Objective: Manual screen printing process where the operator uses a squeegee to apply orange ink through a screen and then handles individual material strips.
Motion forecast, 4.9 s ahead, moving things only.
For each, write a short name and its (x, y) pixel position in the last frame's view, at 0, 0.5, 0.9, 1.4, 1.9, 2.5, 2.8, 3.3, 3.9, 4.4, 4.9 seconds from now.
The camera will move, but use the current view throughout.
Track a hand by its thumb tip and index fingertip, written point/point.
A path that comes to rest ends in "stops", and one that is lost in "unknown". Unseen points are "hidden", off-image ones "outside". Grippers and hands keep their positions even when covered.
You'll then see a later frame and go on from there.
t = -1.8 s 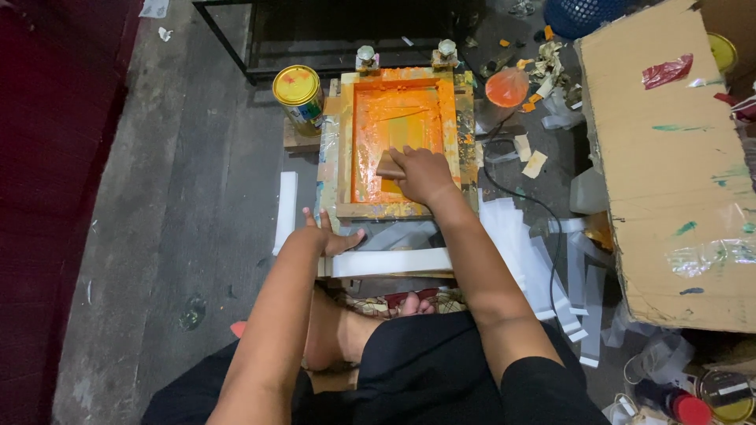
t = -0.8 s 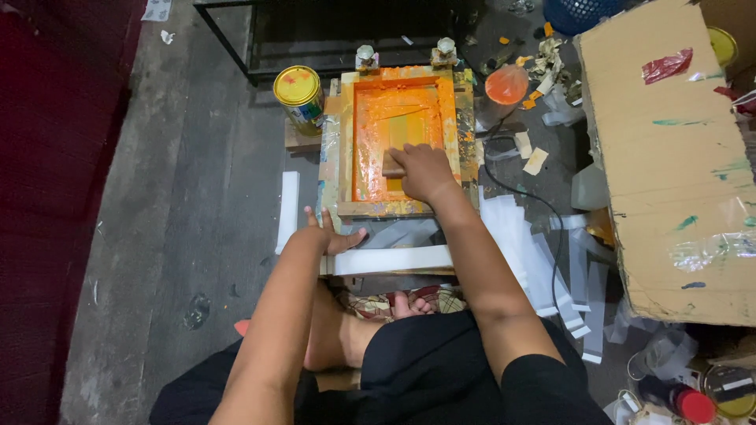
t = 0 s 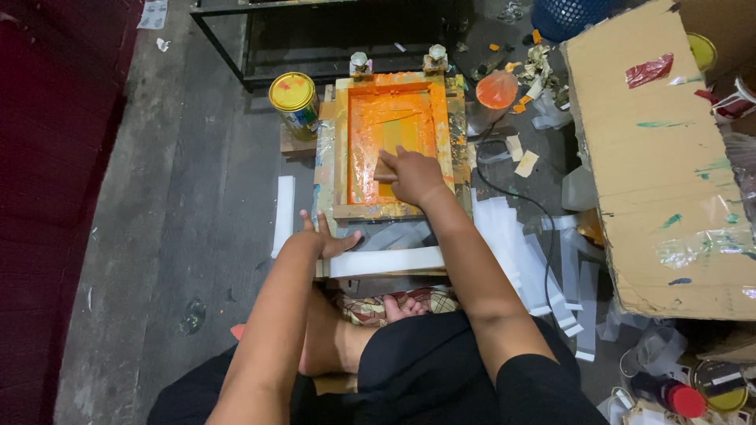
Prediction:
wooden squeegee: (389, 169) (386, 183) (391, 177) (431, 202) (431, 195) (433, 198) (432, 188) (435, 181) (434, 185) (430, 194) (441, 191)
translucent white strip: hidden hidden hidden hidden hidden hidden (394, 222) (399, 212) (390, 236) (382, 327) (367, 365)
left hand: (360, 234)/(322, 214) (361, 234)/(324, 214) (365, 232)/(328, 212) (364, 227)/(327, 208) (355, 222)/(320, 208) (344, 224)/(321, 211) (326, 239)/(316, 227) (392, 224)/(392, 204) (371, 257)/(371, 251) (345, 333)/(348, 326) (324, 357)/(327, 346)
right hand: (399, 181)/(382, 152) (399, 187)/(383, 178) (400, 186)/(386, 172) (450, 220)/(432, 189) (422, 222)/(421, 184) (426, 214)/(414, 186) (411, 211)/(415, 187) (410, 202)/(428, 172) (414, 209)/(425, 174) (423, 214)/(416, 184) (425, 366)/(405, 329)

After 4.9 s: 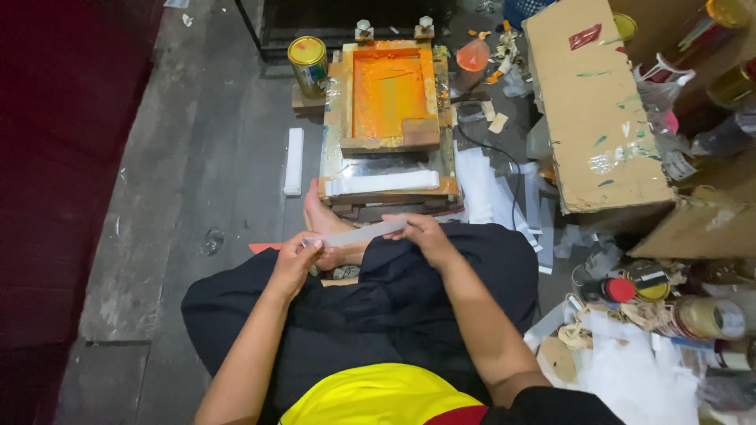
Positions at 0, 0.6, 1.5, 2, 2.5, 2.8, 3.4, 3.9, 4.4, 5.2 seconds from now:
translucent white strip: (358, 234) (351, 237) (354, 238) (330, 212) (330, 209) (324, 198) (328, 190) (326, 194) (328, 200) (367, 182)
left hand: (321, 242)/(324, 236) (310, 250)/(315, 244) (317, 250)/(321, 246) (296, 222)/(296, 223) (299, 224)/(296, 222) (287, 218)/(285, 213) (289, 209)/(293, 202) (292, 209)/(282, 193) (350, 190)/(348, 164) (349, 170)/(367, 156)
right hand: (403, 228)/(388, 217) (370, 230)/(371, 229) (347, 237)/(351, 226) (370, 199)/(367, 193) (373, 196)/(366, 187) (369, 194)/(361, 188) (370, 188)/(364, 182) (370, 190)/(367, 181) (374, 192)/(377, 187) (420, 174)/(426, 171)

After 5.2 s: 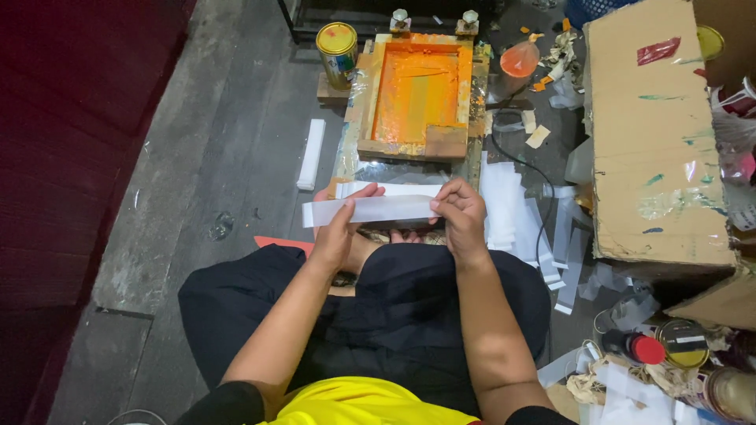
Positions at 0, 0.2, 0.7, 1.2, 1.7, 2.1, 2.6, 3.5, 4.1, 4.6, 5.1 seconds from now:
translucent white strip: (370, 209) (380, 207) (388, 211) (401, 211) (427, 227) (427, 227) (413, 221) (337, 220) (324, 225) (316, 234) (293, 188)
left hand: (350, 196)/(374, 179) (337, 197)/(362, 180) (333, 200)/(355, 185) (346, 202)/(369, 188) (364, 222)/(382, 210) (369, 224)/(390, 248) (343, 218)/(355, 193) (274, 213)/(302, 192) (281, 222)/(286, 218) (274, 238)/(272, 226) (276, 207)/(277, 200)
right hand: (432, 201)/(440, 198) (442, 199)/(452, 196) (450, 201)/(458, 197) (424, 204)/(415, 193) (378, 227)/(370, 214) (378, 226)/(367, 216) (387, 213)/(378, 208) (390, 205)/(386, 197) (380, 217)/(375, 209) (365, 234)/(361, 222) (318, 179)/(314, 172)

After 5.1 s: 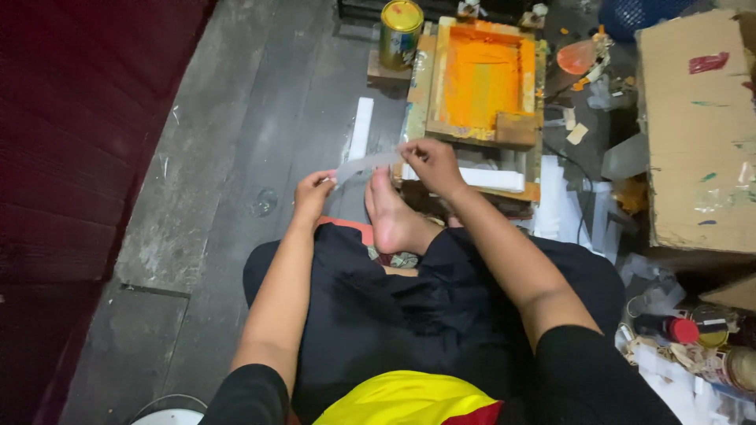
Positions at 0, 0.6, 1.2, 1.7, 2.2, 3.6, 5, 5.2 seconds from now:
translucent white strip: (366, 163) (351, 119) (344, 120) (347, 127) (350, 129) (346, 133) hidden hidden
left hand: (335, 181)/(335, 174) (337, 168)/(336, 160) (337, 162)/(337, 144) (341, 166)/(340, 143) (349, 170)/(346, 149) (344, 171)/(340, 148) (420, 191)/(426, 156) (415, 182)/(417, 157)
right hand: (404, 156)/(401, 148) (370, 87)/(363, 81) (362, 91)/(355, 86) (348, 111)/(349, 88) (348, 119)/(350, 100) (343, 114)/(343, 97) (476, 191)/(475, 157) (481, 186)/(479, 155)

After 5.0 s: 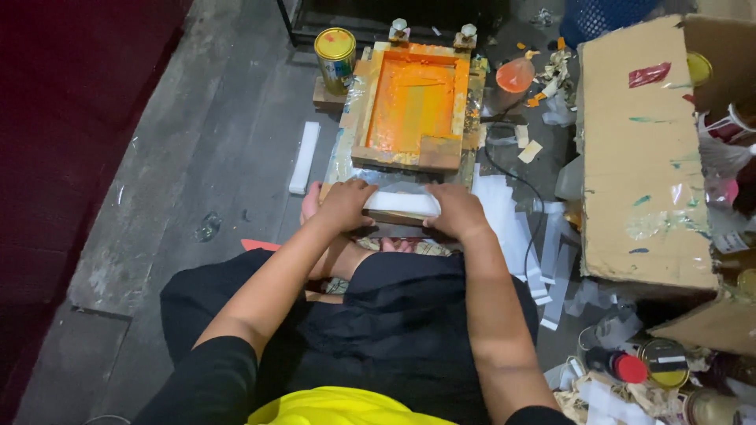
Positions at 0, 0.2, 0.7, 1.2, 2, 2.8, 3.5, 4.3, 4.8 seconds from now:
left hand: (370, 224)/(375, 188) (368, 215)/(371, 189) (376, 209)/(381, 186) (374, 197)/(378, 187) (373, 193)/(375, 187) (369, 202)/(375, 186) (377, 209)/(376, 182) stops

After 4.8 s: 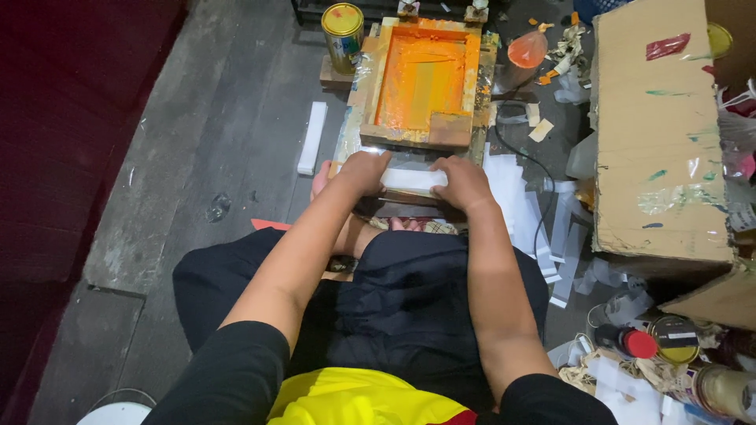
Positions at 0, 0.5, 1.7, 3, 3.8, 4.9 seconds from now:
translucent white strip: (412, 178) (409, 176) (378, 169) (452, 182) (367, 166) (346, 198)
left hand: (381, 190)/(381, 163) (376, 180)/(373, 176) (333, 185)/(326, 171) (385, 191)/(376, 191) (310, 163)/(309, 167) (391, 181)/(333, 152)
right hand: (435, 189)/(433, 170) (438, 188)/(437, 166) (434, 160)/(429, 158) (395, 183)/(384, 175) (420, 159)/(412, 148) (400, 180)/(404, 175)

